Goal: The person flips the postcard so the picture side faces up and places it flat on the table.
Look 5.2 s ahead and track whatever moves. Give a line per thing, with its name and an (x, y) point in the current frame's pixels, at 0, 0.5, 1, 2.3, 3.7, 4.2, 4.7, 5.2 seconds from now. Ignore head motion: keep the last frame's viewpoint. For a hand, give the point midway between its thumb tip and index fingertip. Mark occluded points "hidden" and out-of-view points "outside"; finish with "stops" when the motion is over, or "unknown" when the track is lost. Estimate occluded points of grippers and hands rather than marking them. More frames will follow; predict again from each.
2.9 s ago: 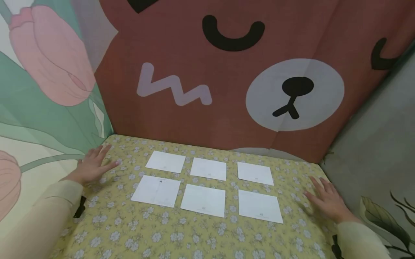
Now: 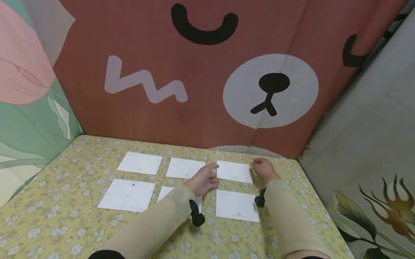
blue postcard with white back: (234, 172) (234, 171) (234, 171) (233, 158) (234, 167) (233, 169) stops
left hand: (219, 166) (217, 166) (221, 171) (215, 158) (216, 161) (217, 164) (212, 155) (184, 143)
right hand: (255, 163) (252, 162) (250, 164) (252, 158) (252, 178) (252, 180) (253, 181) (237, 173)

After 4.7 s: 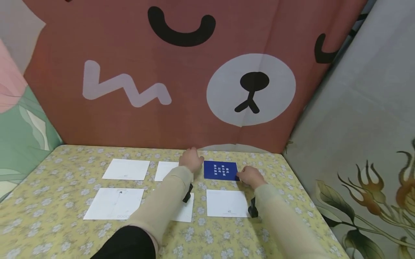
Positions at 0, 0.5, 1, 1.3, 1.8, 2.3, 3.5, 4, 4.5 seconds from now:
red postcard with white back: (166, 170) (166, 170) (166, 170) (166, 170) (172, 175) (172, 173) (169, 166) (170, 162) (172, 156)
left hand: (200, 156) (172, 146) (166, 149) (164, 151) (165, 152) (163, 153) (159, 159) (158, 156) (159, 154)
right hand: (242, 178) (226, 171) (206, 170) (200, 173) (198, 172) (197, 173) (195, 167) (197, 160) (201, 155)

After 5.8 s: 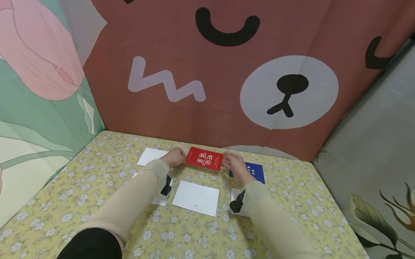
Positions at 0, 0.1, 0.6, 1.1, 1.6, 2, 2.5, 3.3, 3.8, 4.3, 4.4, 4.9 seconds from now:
left hand: (185, 163) (186, 164) (190, 164) (189, 164) (183, 145) (158, 137) (142, 135) (145, 136) (143, 138) (145, 137) (145, 138) (147, 141)
right hand: (227, 154) (226, 155) (225, 154) (224, 156) (223, 155) (213, 156) (198, 159) (183, 165) (182, 165) stops

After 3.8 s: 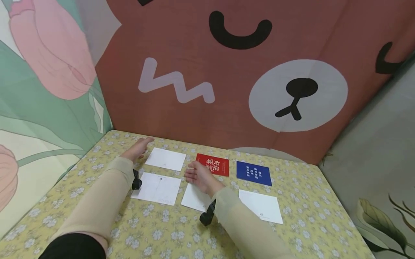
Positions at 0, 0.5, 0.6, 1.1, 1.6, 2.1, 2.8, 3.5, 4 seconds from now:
white postcard with dark lettering: (165, 159) (165, 159) (165, 159) (165, 159) (166, 158) (169, 158) (171, 155) (170, 150) (168, 151)
left hand: (151, 138) (153, 138) (154, 138) (156, 141) (158, 144) (158, 145) (158, 151) (153, 151) (151, 154)
right hand: (190, 165) (187, 164) (187, 164) (187, 165) (188, 166) (188, 166) (192, 158) (192, 152) (191, 150)

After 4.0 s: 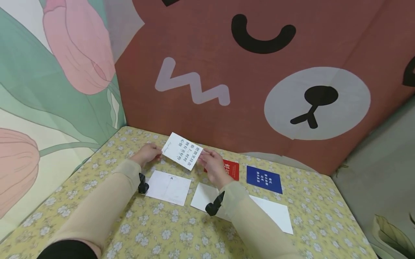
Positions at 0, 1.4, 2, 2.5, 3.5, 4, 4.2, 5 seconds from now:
left hand: (163, 153) (165, 159) (164, 158) (154, 163) (144, 178) (146, 181) (146, 181) (150, 187)
right hand: (204, 151) (200, 155) (201, 156) (199, 162) (192, 175) (187, 184) stops

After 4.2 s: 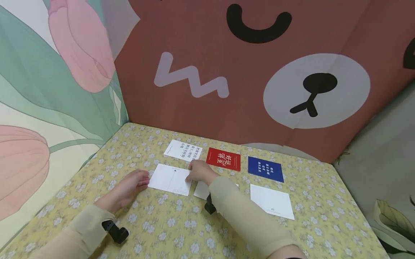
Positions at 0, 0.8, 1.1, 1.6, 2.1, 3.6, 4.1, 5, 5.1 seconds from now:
orange postcard with white back: (171, 179) (172, 179) (170, 176) (171, 166) (169, 159) (171, 176) (171, 175) (175, 176) (175, 176)
left hand: (150, 175) (154, 180) (153, 178) (152, 167) (149, 155) (159, 162) (158, 162) (176, 165) (180, 167)
right hand: (189, 177) (190, 174) (192, 169) (192, 163) (190, 168) (181, 187) (180, 186) (193, 179) (199, 178)

